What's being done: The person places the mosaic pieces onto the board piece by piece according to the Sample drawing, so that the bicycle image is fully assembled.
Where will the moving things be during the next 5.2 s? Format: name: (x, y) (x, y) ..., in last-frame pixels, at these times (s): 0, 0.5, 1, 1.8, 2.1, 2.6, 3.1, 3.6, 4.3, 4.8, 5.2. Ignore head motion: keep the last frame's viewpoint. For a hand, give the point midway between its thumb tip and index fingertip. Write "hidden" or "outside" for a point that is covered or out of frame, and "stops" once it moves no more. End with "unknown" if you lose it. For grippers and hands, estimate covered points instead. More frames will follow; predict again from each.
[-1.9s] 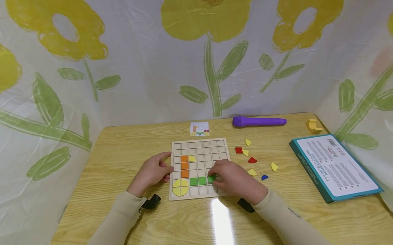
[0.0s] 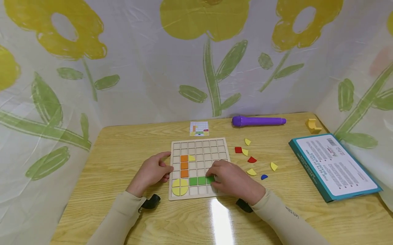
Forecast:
red quarter-circle tile: (252, 160) (252, 160) (253, 161) (254, 161) (255, 163) (254, 163) (252, 163) (240, 161) (218, 170) stops
right hand: (205, 179) (207, 177) (237, 165) (247, 163) (250, 163) (247, 163) (246, 164) (234, 163) (213, 171) stops

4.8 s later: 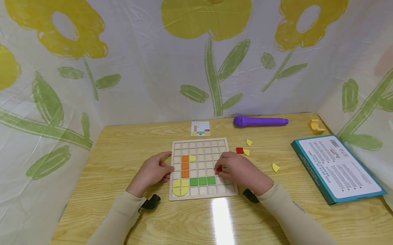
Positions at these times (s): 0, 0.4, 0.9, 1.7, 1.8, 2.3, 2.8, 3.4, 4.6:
red square tile: (239, 150) (239, 150) (239, 150) (239, 150) (239, 150) (240, 150) (239, 151) (230, 165) (227, 170)
right hand: (213, 172) (213, 173) (214, 172) (229, 154) (231, 153) (233, 151) (232, 152) (223, 165) (220, 170)

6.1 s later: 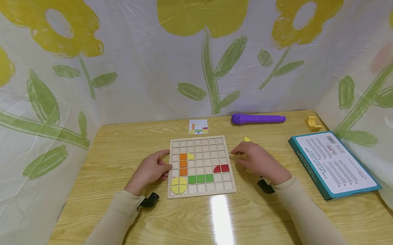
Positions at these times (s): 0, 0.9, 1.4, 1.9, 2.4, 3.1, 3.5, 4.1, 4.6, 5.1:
yellow quarter-circle tile: (247, 139) (247, 140) (247, 142) (245, 145) (231, 164) (219, 178) stops
right hand: (230, 156) (240, 139) (241, 141) (241, 143) (227, 164) (214, 177) (213, 178) (213, 178) (214, 178) (227, 169)

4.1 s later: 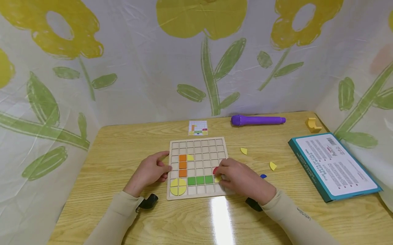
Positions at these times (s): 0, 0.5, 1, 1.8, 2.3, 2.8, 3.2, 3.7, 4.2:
right hand: (213, 179) (213, 179) (227, 171) (251, 171) (249, 164) (254, 157) (264, 163) (261, 164) (260, 166)

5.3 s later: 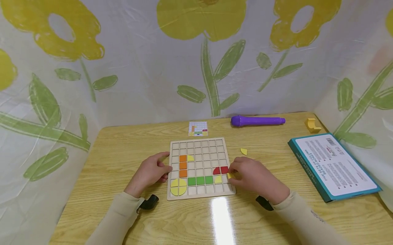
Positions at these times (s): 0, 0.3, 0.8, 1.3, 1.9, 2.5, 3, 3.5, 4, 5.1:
right hand: (225, 177) (221, 179) (220, 179) (220, 179) (234, 169) (249, 168) (244, 159) (240, 152) (239, 151) (236, 158)

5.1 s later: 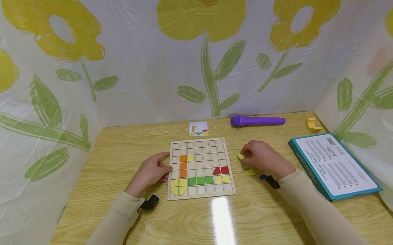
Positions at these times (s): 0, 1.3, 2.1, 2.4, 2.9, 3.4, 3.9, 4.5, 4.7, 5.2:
yellow quarter-circle tile: (241, 157) (220, 186) stops
yellow quarter-circle tile: (251, 172) (251, 172) (251, 172) (251, 172) (250, 172) (248, 173) (244, 174) (231, 183) (230, 184) (228, 186)
right hand: (236, 158) (217, 187) (231, 179) (242, 175) (247, 174) (241, 174) (237, 175) (225, 183) (223, 185) (222, 187)

